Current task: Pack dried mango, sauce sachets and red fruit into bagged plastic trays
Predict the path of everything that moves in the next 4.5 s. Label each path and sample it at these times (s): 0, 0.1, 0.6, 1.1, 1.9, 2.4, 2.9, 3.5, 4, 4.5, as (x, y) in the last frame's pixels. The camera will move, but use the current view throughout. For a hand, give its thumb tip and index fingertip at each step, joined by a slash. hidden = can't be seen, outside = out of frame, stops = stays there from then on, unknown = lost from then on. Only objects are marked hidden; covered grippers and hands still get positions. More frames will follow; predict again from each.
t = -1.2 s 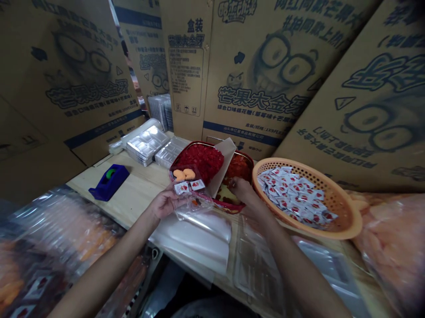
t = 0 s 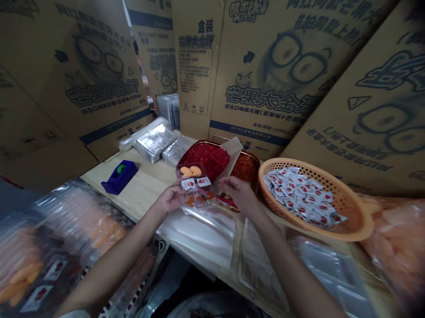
clear plastic tray with mango and sachets: (197, 188) (196, 188) (193, 198) (197, 206) (219, 232) (229, 240) (253, 245) (285, 252) (297, 247) (317, 220)
clear plastic tray lid: (259, 261) (259, 261) (259, 261) (262, 262) (230, 255) (234, 251) (261, 256) (295, 263) (312, 260) (345, 236)
clear plastic bag: (199, 232) (199, 232) (199, 232) (199, 232) (199, 232) (199, 232) (199, 232) (199, 232) (211, 213) (217, 238)
red-orange fruit pieces: (191, 201) (189, 201) (184, 214) (187, 225) (210, 253) (211, 261) (233, 258) (259, 255) (267, 250) (279, 213)
left hand: (185, 194)/(190, 174) (183, 193)/(188, 174) (178, 204)/(186, 181) (182, 215)/(190, 189) (204, 214)/(215, 211) (217, 240)/(220, 212) (214, 213)/(216, 206) (207, 211)/(208, 214) (218, 210)/(217, 204) (238, 228)/(230, 234)
right hand: (224, 185)/(218, 184) (228, 192)/(223, 192) (258, 222)/(255, 212) (259, 217)/(257, 215) (214, 185)/(217, 189) (226, 195)/(231, 187) unknown

